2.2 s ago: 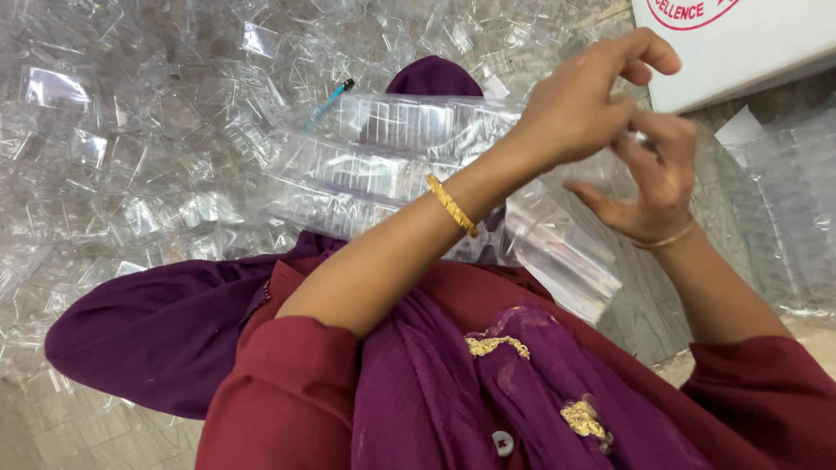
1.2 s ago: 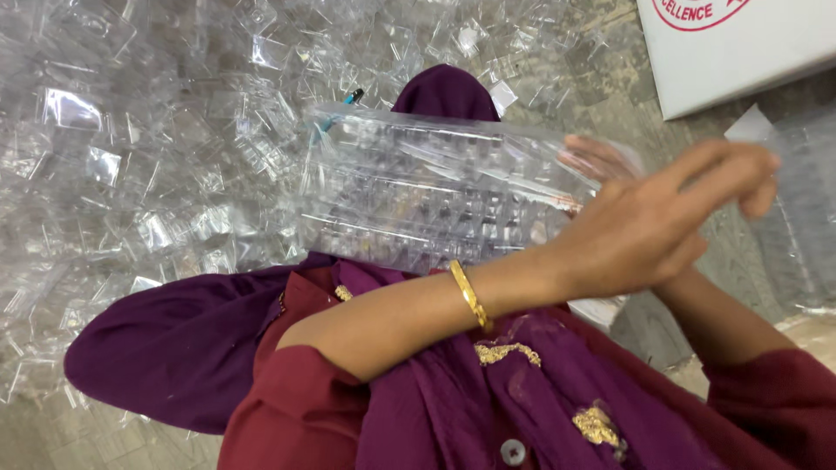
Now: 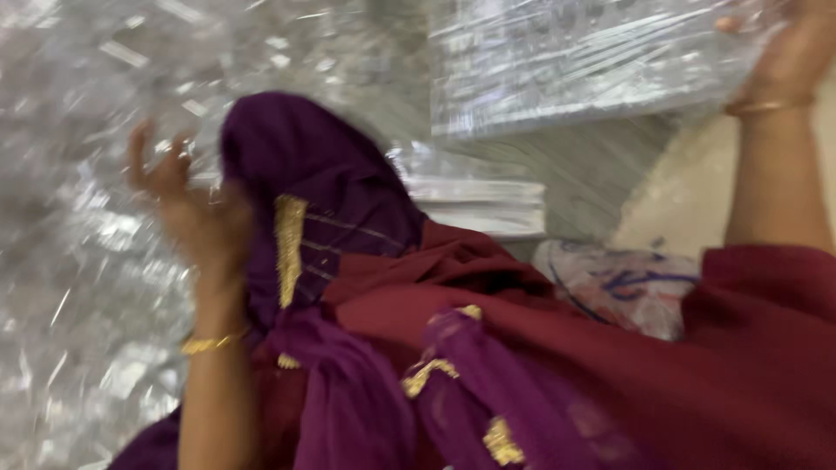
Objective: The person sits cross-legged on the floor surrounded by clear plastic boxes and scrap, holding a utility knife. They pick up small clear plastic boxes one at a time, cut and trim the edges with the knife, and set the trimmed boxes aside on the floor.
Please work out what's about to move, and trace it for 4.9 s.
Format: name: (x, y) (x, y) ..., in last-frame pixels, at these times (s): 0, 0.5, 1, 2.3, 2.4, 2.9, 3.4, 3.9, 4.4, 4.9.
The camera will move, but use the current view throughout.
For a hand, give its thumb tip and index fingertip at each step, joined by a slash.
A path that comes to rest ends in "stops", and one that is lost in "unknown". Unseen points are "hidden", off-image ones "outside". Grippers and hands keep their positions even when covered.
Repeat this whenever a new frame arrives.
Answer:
clear bag packed with plastic boxes: (594, 52) (613, 114) (582, 79) stops
blue utility knife: (177, 196) (177, 196) (177, 196) (121, 145) (106, 139) (150, 191) (174, 164) (116, 295) (146, 266) (115, 254)
small clear plastic box: hidden hidden hidden hidden hidden hidden (159, 189) (143, 296) (136, 294) (129, 276)
left hand: (214, 188)/(191, 150) (174, 290)/(161, 255) (119, 278)/(89, 233) (62, 343)/(32, 333) (130, 324)/(115, 310) (284, 314)/(275, 316) (141, 317)/(147, 296) (161, 289)/(118, 283) (146, 298)/(113, 289) (136, 297)/(94, 293)
right hand: outside (643, 159)/(703, 147) (594, 173)/(627, 140) (176, 135)/(172, 127) (176, 130)/(168, 121) (183, 201)/(183, 200) (186, 162)/(173, 162) (158, 290)/(139, 284) (179, 252)/(195, 243) (153, 265)/(139, 237)

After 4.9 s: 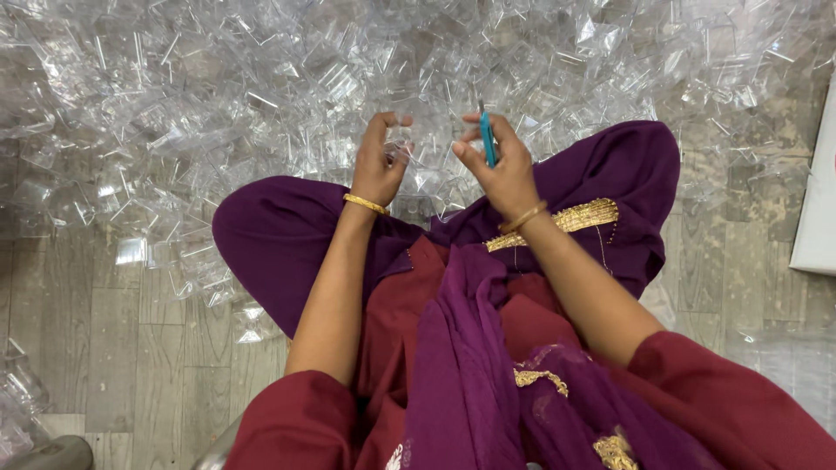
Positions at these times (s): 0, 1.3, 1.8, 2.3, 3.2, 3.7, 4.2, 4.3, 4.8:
blue utility knife: (487, 137) (460, 154) (438, 208) (472, 137) (451, 183) (485, 115) (481, 144) (475, 140) (448, 180)
small clear plastic box: (431, 136) (399, 132) (394, 131) (422, 138) (408, 142) (432, 128) (418, 132) (422, 134) (412, 137)
left hand: (410, 145)/(404, 119) (384, 139)/(389, 116) (378, 140)/(378, 112) (423, 158)/(412, 138) (402, 145)/(397, 119) (419, 155)/(417, 130) (402, 138)/(396, 118) (403, 142)/(400, 119) (403, 142)/(403, 122)
right hand: (457, 149)/(466, 127) (448, 150)/(443, 152) (428, 180)/(416, 192) (449, 143)/(451, 123) (438, 174)/(437, 172) (455, 118)/(463, 113) (464, 142)/(465, 117) (460, 138)/(461, 118) (427, 178)/(431, 160)

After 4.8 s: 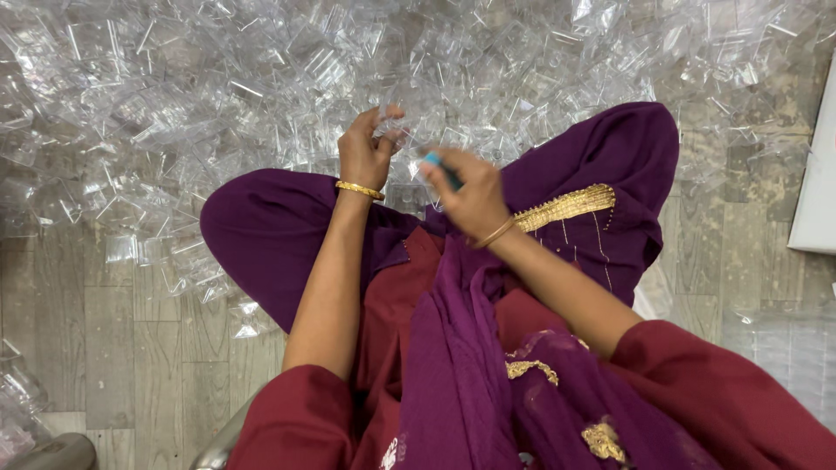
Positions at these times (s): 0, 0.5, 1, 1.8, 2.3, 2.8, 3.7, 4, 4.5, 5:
blue utility knife: (441, 168) (558, 105) (605, 150) (601, 149) (814, 227) (652, 219) (649, 210) (653, 208) (642, 186) (600, 207)
small clear plastic box: (405, 125) (517, 93) (610, 101) (617, 87) outside (697, 195) (800, 174) stops
small clear plastic box: hidden hidden hidden hidden hidden hidden (580, 181) (577, 180) (564, 166) (549, 137)
left hand: (396, 129)/(396, 109) (428, 129)/(434, 100) (477, 155)/(498, 109) (485, 166)/(503, 141) (473, 114)/(481, 98) (525, 104)/(516, 90) (540, 177)/(548, 171) (531, 159)/(539, 154) (528, 156)/(542, 140) (520, 142)/(526, 114)
right hand: (420, 166)/(424, 149) (528, 93)/(531, 85) (593, 113)/(606, 96) (584, 114)/(593, 93) (833, 176)/outside (650, 221)/(654, 205) (594, 227)/(619, 152) (592, 226)/(614, 153) (630, 155)/(599, 133) (583, 175)/(568, 158)

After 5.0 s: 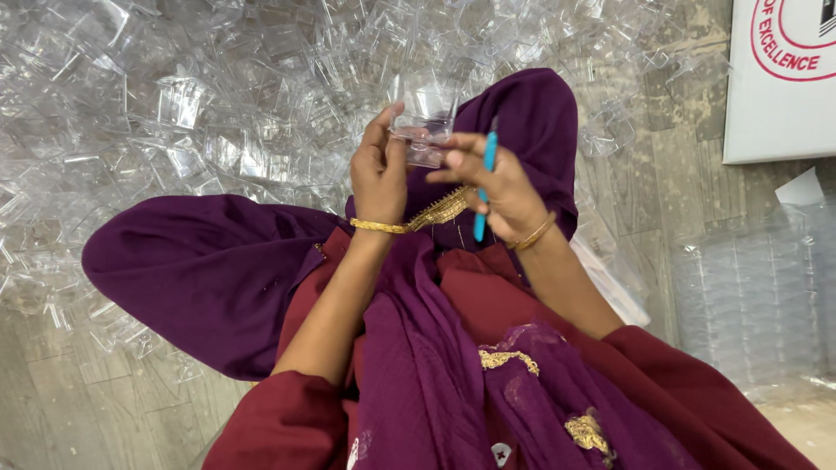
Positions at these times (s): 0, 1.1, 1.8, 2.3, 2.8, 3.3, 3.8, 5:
blue utility knife: (486, 180) (434, 174) (399, 161) (388, 158) (382, 172) (406, 127) (424, 139) (462, 159)
small clear plastic box: (423, 123) (387, 128) (343, 120) (329, 138) (315, 150) (327, 135) (348, 121) (427, 105)
left hand: (397, 133)/(398, 103) (368, 130)/(366, 98) (331, 128)/(330, 95) (317, 131)/(302, 85) (300, 138)/(294, 97) (281, 110)/(332, 115) (345, 138)/(325, 106) (395, 109)/(388, 96)
right hand: (458, 155)/(449, 138) (404, 173)/(434, 184) (378, 162)/(404, 180) (354, 176)/(403, 167) (352, 182)/(386, 177) (369, 151)/(369, 94) (386, 117)/(383, 116) (436, 125)/(433, 121)

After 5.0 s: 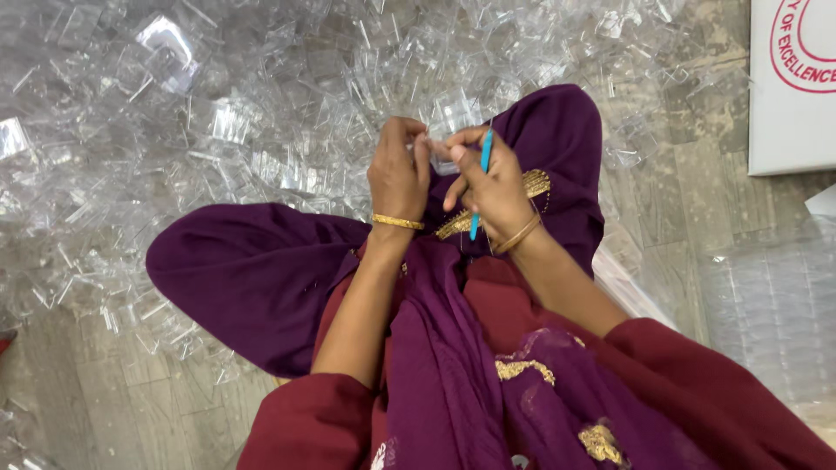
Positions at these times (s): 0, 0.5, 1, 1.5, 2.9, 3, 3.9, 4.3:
blue utility knife: (481, 176) (726, 158) (636, 177) (630, 179) (617, 110) (651, 76) (555, 149) (499, 130)
small clear plastic box: (452, 131) (734, 111) (621, 157) (618, 161) hidden hidden (667, 165) (667, 165)
small clear plastic box: hidden hidden hidden hidden (639, 99) (659, 76) (486, 131) (458, 135)
left hand: (422, 133)/(417, 123) (477, 103)/(483, 70) (398, 110)/(387, 74) (403, 115)/(398, 78) (510, 121)/(518, 85) (510, 121)/(517, 85) (427, 122)/(457, 124) (430, 159)/(421, 120)
right hand: (458, 147)/(455, 144) (715, 125)/(726, 114) (639, 180)/(639, 160) (619, 170)/(623, 159) (601, 135)/(624, 103) (613, 96)/(650, 80) (514, 142)/(501, 155) (460, 133)/(488, 97)

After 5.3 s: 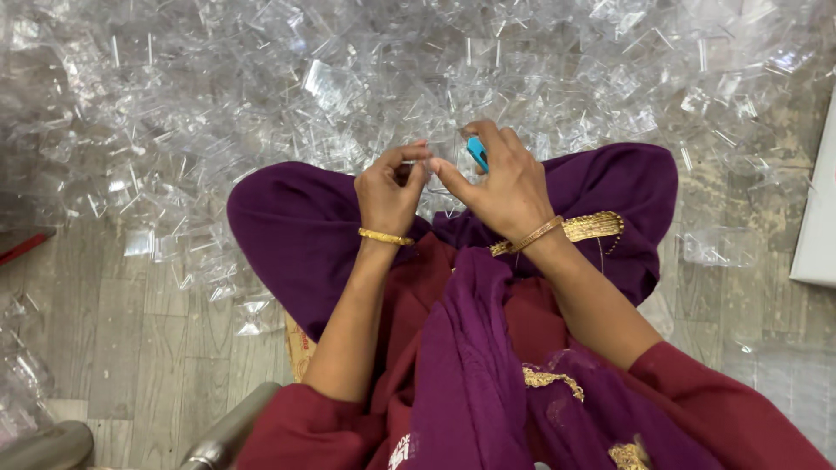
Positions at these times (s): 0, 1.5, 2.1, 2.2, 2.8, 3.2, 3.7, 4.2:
blue utility knife: (478, 153) (473, 147) (475, 159) (477, 159) (482, 161) (478, 164) (501, 155) (497, 153)
left hand: (421, 160)/(424, 150) (418, 154)/(411, 134) (406, 158)/(400, 128) (401, 157)/(397, 127) (409, 160)/(411, 130) (411, 153)/(417, 146) (390, 113)/(400, 104) (419, 133)/(422, 115)
right hand: (435, 169)/(470, 133) (433, 154)/(465, 125) (429, 189)/(444, 110) (433, 174)/(461, 91) (446, 195)/(443, 119) (446, 198)/(439, 121) (456, 192)/(460, 115) (443, 178)/(471, 113)

